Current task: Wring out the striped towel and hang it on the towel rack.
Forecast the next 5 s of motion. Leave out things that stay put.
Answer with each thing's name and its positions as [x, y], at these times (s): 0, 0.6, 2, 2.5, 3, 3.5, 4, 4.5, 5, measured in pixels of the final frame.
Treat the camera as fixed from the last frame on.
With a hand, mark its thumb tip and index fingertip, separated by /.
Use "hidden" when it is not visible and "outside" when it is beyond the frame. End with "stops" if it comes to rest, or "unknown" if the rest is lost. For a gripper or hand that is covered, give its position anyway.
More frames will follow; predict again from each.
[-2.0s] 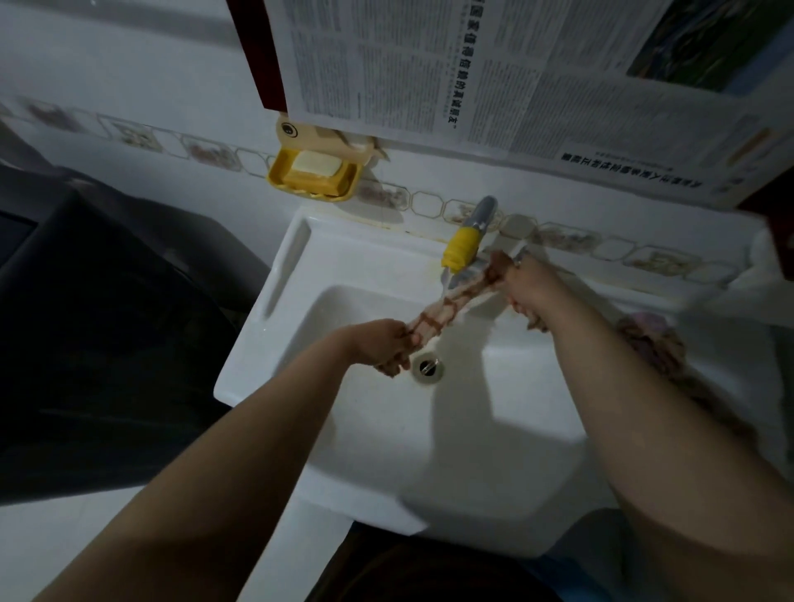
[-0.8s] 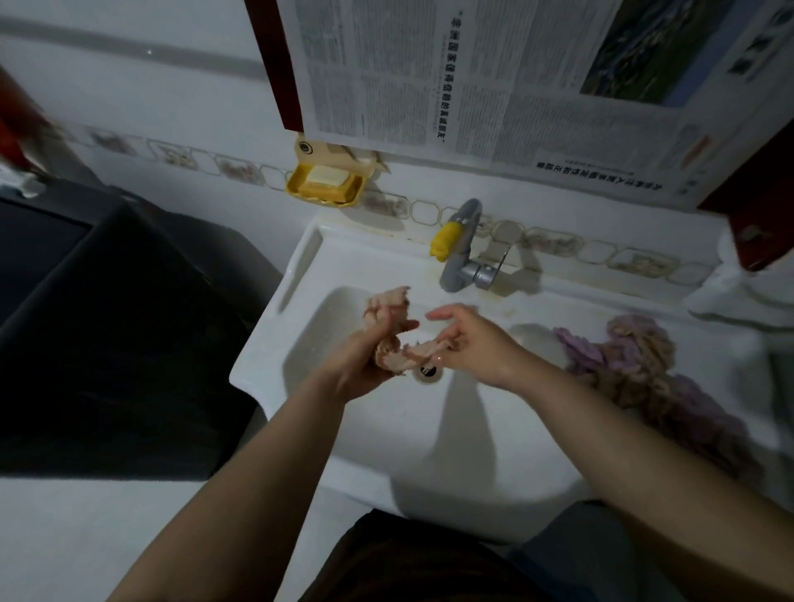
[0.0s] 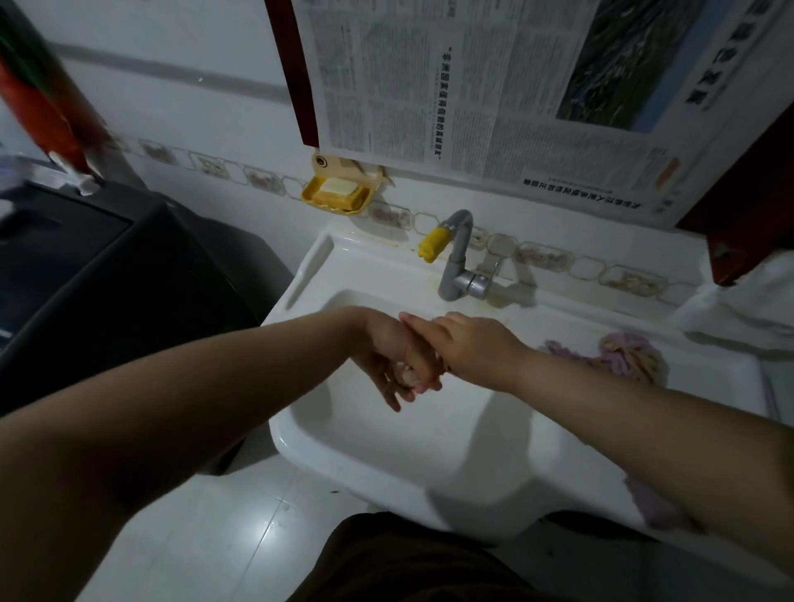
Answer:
peach striped towel: [412, 370] [423, 341] [428, 356] [430, 321] [428, 319] [444, 349] [414, 344] [365, 309] [286, 273]
left hand: [433, 387]/[434, 387] [427, 317]/[424, 306] [422, 346]/[433, 315] [454, 300]/[467, 282] [404, 341]/[392, 349] [487, 377]/[481, 398] [406, 334]/[404, 312] [380, 294]/[388, 275] [278, 289]/[291, 258]
right hand: [438, 354]/[406, 310] [408, 353]/[440, 347] [432, 358]/[440, 367] [407, 334]/[444, 335] [438, 341]/[453, 282] [423, 325]/[423, 321] [420, 347]/[431, 356] [345, 327]/[349, 325] [292, 263]/[297, 261]

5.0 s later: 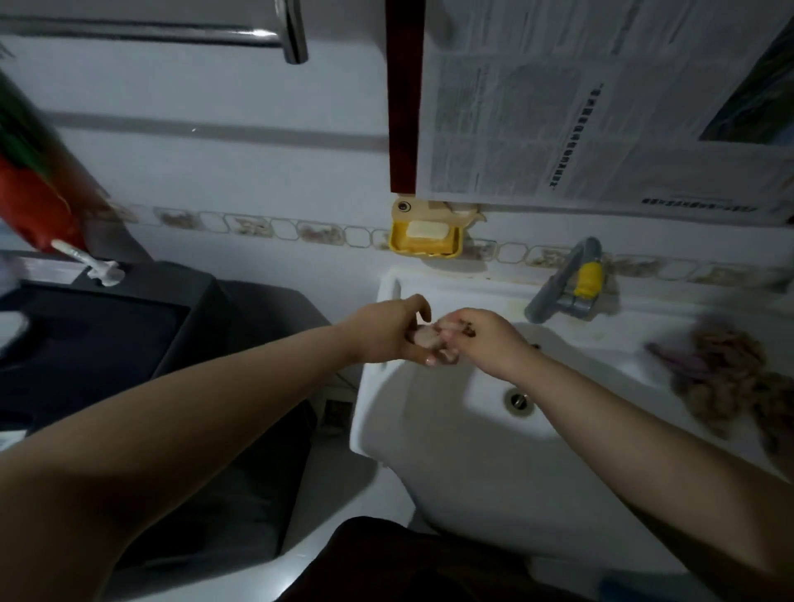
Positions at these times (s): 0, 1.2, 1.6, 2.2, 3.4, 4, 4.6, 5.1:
peach striped towel: [433, 339] [246, 282] [255, 294] [246, 294] [117, 89] [122, 112] [143, 101] [157, 89]
left hand: [435, 360]/[425, 320] [242, 257]/[234, 242] [225, 217]/[226, 223] [183, 235]/[184, 245] outside outside [128, 30]/[123, 27] [172, 63]/[154, 28]
right hand: [442, 327]/[439, 323] [268, 212]/[276, 251] [290, 263]/[285, 254] [318, 256]/[347, 257] outside [200, 25]/[187, 17] [216, 28]/[246, 32] [276, 77]/[267, 52]

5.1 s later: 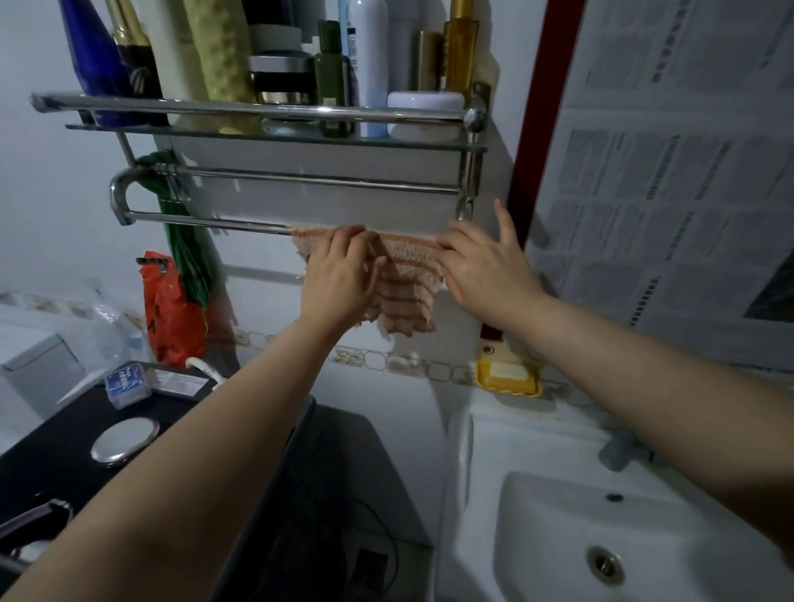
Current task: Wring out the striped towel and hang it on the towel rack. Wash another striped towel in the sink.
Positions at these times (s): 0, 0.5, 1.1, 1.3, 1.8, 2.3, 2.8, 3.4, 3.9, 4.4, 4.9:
peach striped towel: [391, 278] [554, 341] stops
peach striped towel: hidden outside outside outside outside [751, 481] [748, 466] [748, 476] [714, 483] [701, 468] [750, 512]
metal faucet lever: [665, 442] [665, 442] [665, 442] [665, 442] [665, 442] [670, 440] [669, 442] [691, 441] stops
left hand: [380, 257]/[369, 237] [541, 387]/[540, 373] [731, 535]/[718, 543] [740, 556]/[731, 565] [771, 524]/[755, 510] [631, 470]/[655, 477] [666, 459]/[657, 478] [662, 471]/[672, 477] [634, 485]/[639, 504] [591, 470]/[598, 472] [619, 461]/[634, 481]
right hand: [448, 269]/[441, 254] [568, 385]/[557, 375] outside outside [747, 469]/[730, 467] [656, 421]/[659, 444] [661, 440]/[654, 459] [654, 442]/[652, 479] [647, 467]/[630, 469] [647, 468]/[637, 460] [626, 457]/[626, 476]

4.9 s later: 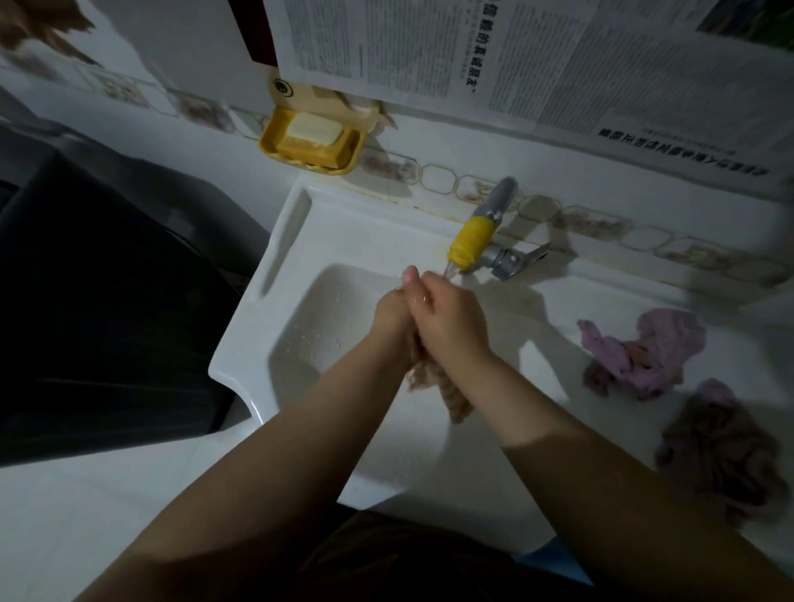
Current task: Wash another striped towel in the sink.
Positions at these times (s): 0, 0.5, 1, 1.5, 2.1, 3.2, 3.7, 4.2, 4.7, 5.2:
peach striped towel: [437, 376] [424, 349] [424, 333] [418, 319] [432, 365] [439, 313] [438, 333] [426, 319] [410, 331] [418, 349]
left hand: [419, 272]/[441, 293] [427, 270]/[444, 288] [422, 300]/[428, 298] [395, 258]/[417, 282] [423, 270]/[441, 287] [421, 301]/[420, 317] [427, 267]/[442, 287] [410, 299]/[408, 330] [399, 304]/[413, 307] [437, 306]/[446, 329]
right hand: [410, 270]/[415, 290] [424, 257]/[417, 287] [438, 277]/[436, 305] [423, 263]/[431, 294] [431, 266]/[426, 295] [464, 245]/[480, 270] [433, 262]/[426, 289] [441, 264]/[433, 285] [428, 326]/[414, 338] [462, 313]/[422, 338]

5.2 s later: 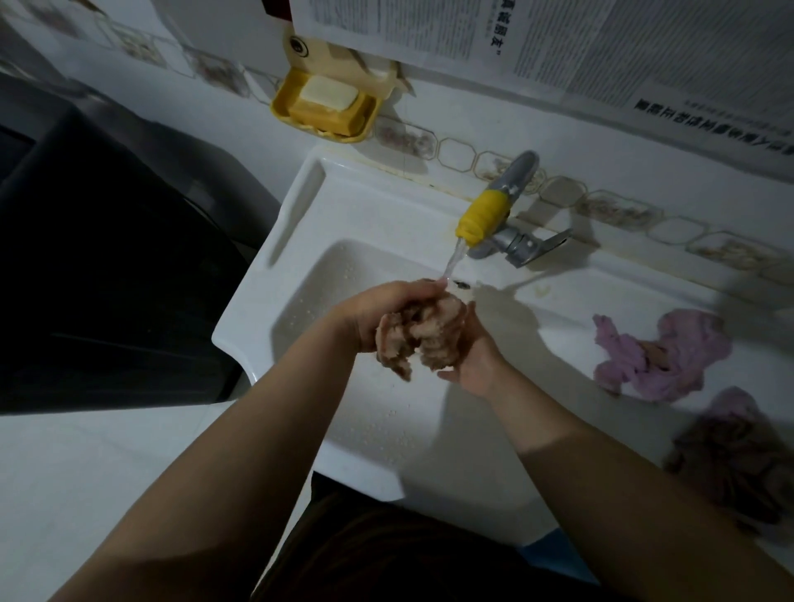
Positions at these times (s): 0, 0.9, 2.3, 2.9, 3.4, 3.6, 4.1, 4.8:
peach striped towel: [422, 331] [433, 331] [443, 330] [421, 308] [428, 277] [433, 317] [436, 318] [426, 293]
left hand: [443, 287]/[452, 311] [429, 255]/[446, 280] [430, 254]/[453, 285] [408, 291]/[408, 274] [404, 261]/[418, 275] [437, 253]/[449, 288] [449, 248]/[462, 289] [381, 246]/[399, 286]
right hand: [471, 298]/[428, 321] [431, 246]/[428, 276] [442, 247]/[437, 282] [449, 326]/[451, 302] [443, 263]/[453, 268] [425, 239]/[438, 272] [443, 243]/[445, 276] [466, 261]/[466, 263]

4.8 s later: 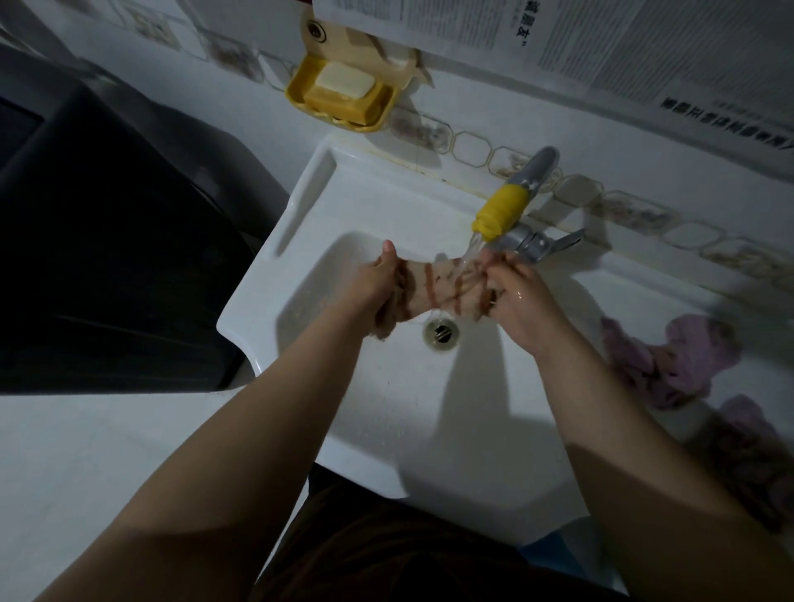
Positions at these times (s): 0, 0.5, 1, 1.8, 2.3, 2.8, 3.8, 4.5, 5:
peach striped towel: [435, 288] [438, 330] [455, 313] [450, 289] [456, 330] [444, 305] [473, 283] [450, 301] [441, 329]
left hand: [391, 239]/[408, 281] [439, 240]/[446, 259] [461, 246]/[484, 286] [428, 285]/[437, 291] [454, 251]/[468, 272] [436, 316]/[447, 308] [459, 303]/[475, 290] [431, 234]/[433, 268] [443, 236]/[455, 262]
right hand: [478, 257]/[478, 260] [438, 235]/[431, 262] [459, 235]/[454, 259] [499, 218]/[475, 244] [452, 229]/[453, 262] [449, 238]/[439, 255] [497, 240]/[454, 259] [444, 261]/[443, 259] [444, 221]/[438, 260]

